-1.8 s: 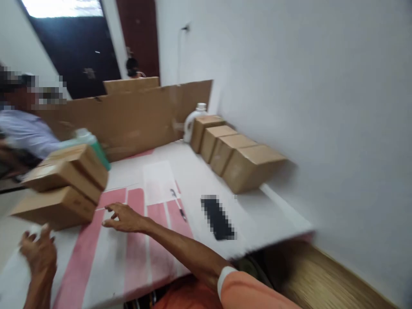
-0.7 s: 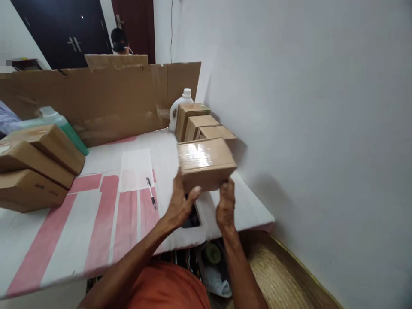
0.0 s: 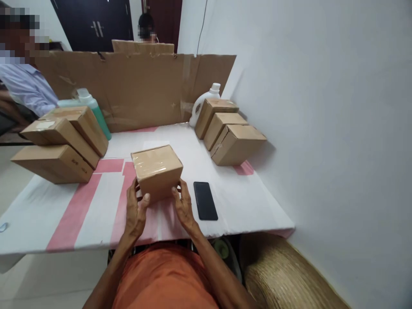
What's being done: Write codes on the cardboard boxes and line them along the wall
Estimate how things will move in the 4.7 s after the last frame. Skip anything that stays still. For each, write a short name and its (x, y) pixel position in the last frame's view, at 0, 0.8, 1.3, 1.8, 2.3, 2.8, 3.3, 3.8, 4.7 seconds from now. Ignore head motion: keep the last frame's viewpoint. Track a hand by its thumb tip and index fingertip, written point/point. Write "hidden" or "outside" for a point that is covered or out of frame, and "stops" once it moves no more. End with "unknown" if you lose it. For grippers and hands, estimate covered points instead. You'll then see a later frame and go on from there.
taped brown cardboard box: (158, 172) (149, 182) (152, 186) (146, 177) (146, 185) (145, 193) (150, 243) (156, 244) (154, 248)
left hand: (146, 192)/(138, 178) (142, 220)/(128, 196) (159, 228)/(153, 196) (153, 210)/(136, 177) (131, 200)/(122, 185) (130, 189)/(122, 184) (134, 201)/(127, 187) (152, 204)/(145, 198) (157, 201)/(148, 201)
right hand: (174, 187)/(175, 176) (167, 195)/(162, 193) (175, 184)/(169, 192) (178, 186)/(170, 178) (174, 188)/(171, 178) (163, 204)/(166, 168) (161, 212)/(159, 201) (166, 201)/(161, 194) (179, 188)/(182, 188)

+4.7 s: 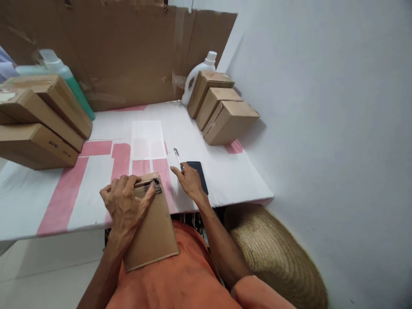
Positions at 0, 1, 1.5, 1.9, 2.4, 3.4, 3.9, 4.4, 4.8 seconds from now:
taped brown cardboard box: (149, 225) (150, 226) (151, 226) (156, 225) (156, 227) (151, 254) (153, 244) (155, 234) (156, 226)
clear pen with black grip: (179, 160) (185, 179) (193, 175) (181, 158) (178, 168) stops
black smartphone: (198, 176) (198, 176) (198, 176) (198, 176) (197, 177) (163, 207) (159, 211) (164, 207) (199, 175)
left hand: (150, 182)/(141, 182) (159, 191)/(141, 184) (162, 192)/(142, 184) (161, 191)/(140, 182) (161, 190)/(141, 181) (138, 189)/(141, 190) unknown
right hand: (172, 168)/(175, 168) (157, 183)/(156, 184) (165, 182)/(167, 188) (177, 173)/(179, 175) (195, 179)/(206, 173) (183, 190)/(151, 212) (168, 195)/(151, 207) (176, 190)/(153, 205) (208, 165)/(198, 178)

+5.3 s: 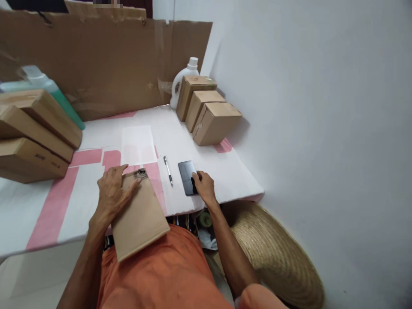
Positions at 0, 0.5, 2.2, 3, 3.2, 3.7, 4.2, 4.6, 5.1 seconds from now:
taped brown cardboard box: (138, 216) (138, 213) (5, 182) stops
brown cardboard box with torn corner: (216, 124) (216, 124) (216, 124) (204, 119) (145, 136) (111, 169) (131, 172) (129, 177) (117, 196)
left hand: (137, 178)/(129, 166) (104, 223)/(112, 208) (154, 177)/(143, 159) (183, 129)/(180, 119) (137, 160)/(130, 145) (90, 180)/(93, 173) (120, 194)/(101, 173) (108, 189)/(106, 169) (90, 193)/(94, 185)
right hand: (194, 173)/(193, 175) (162, 235)/(156, 199) (247, 125)/(245, 124) (214, 136)/(209, 129) (168, 157)/(167, 145) (137, 182)/(138, 169) (148, 169)/(142, 172) (164, 167)/(148, 173) (144, 201)/(144, 185)

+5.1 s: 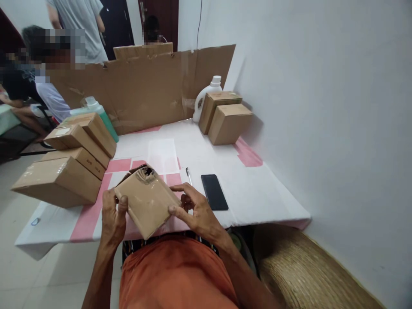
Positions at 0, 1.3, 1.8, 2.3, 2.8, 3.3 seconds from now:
brown cardboard box with torn corner: (145, 200) (173, 217) stops
clear pen with black grip: (189, 177) (193, 178) (223, 178) (221, 195) (219, 196) (244, 175)
left hand: (126, 194)/(127, 188) (169, 198)/(162, 188) (174, 200)/(164, 185) (182, 209)/(167, 185) (179, 206)/(166, 184) (177, 205)/(163, 182)
right hand: (169, 207)/(169, 192) (188, 186)/(189, 183) (200, 179)/(200, 182) (182, 193)/(182, 195) (181, 199)/(181, 203) (201, 179)/(201, 181)

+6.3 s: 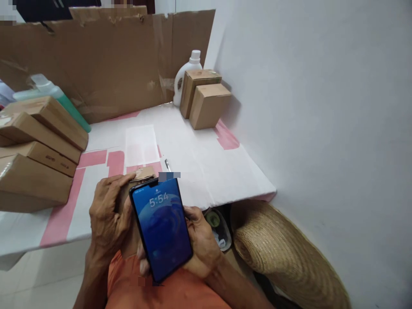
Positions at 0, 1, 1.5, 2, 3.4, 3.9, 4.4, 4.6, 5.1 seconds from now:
brown cardboard box with torn corner: (132, 215) (133, 180) (137, 179) (107, 201) (62, 210) stops
small brown cardboard box with corner hole: (210, 106) (210, 106) (210, 106) (210, 106) (210, 106) (207, 106) (174, 111) (143, 124) (120, 162)
black smartphone: (162, 229) (193, 177) stops
left hand: (131, 193)/(135, 175) (111, 154)/(112, 149) (111, 180)/(124, 178) (42, 218)/(55, 196) (128, 166)/(123, 153) (193, 104)/(184, 105) (166, 112)/(162, 106) (133, 136)/(127, 124) (118, 193)/(102, 177)
right hand: (178, 205)/(148, 227) (197, 174)/(198, 171) (148, 201)/(150, 185) (137, 187)/(131, 182) (211, 123)/(208, 123) unknown

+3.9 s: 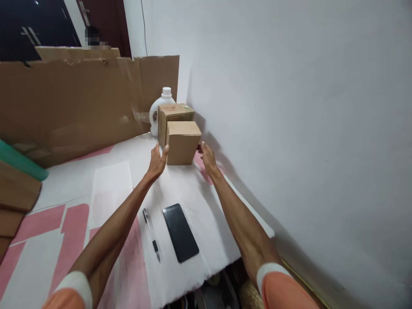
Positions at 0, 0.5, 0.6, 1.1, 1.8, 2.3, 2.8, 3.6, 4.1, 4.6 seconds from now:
small brown cardboard box with corner hole: (183, 142) (146, 156) (103, 181) (69, 240) (75, 258) outside outside outside outside outside
clear pen with black grip: (151, 234) (151, 234) (151, 234) (151, 234) (151, 234) (151, 234) (151, 234) (147, 236) outside outside
left hand: (167, 146)/(158, 144) (130, 168)/(129, 154) (77, 216)/(76, 190) outside/(23, 290) outside/(25, 288) outside/(13, 289) outside outside unknown

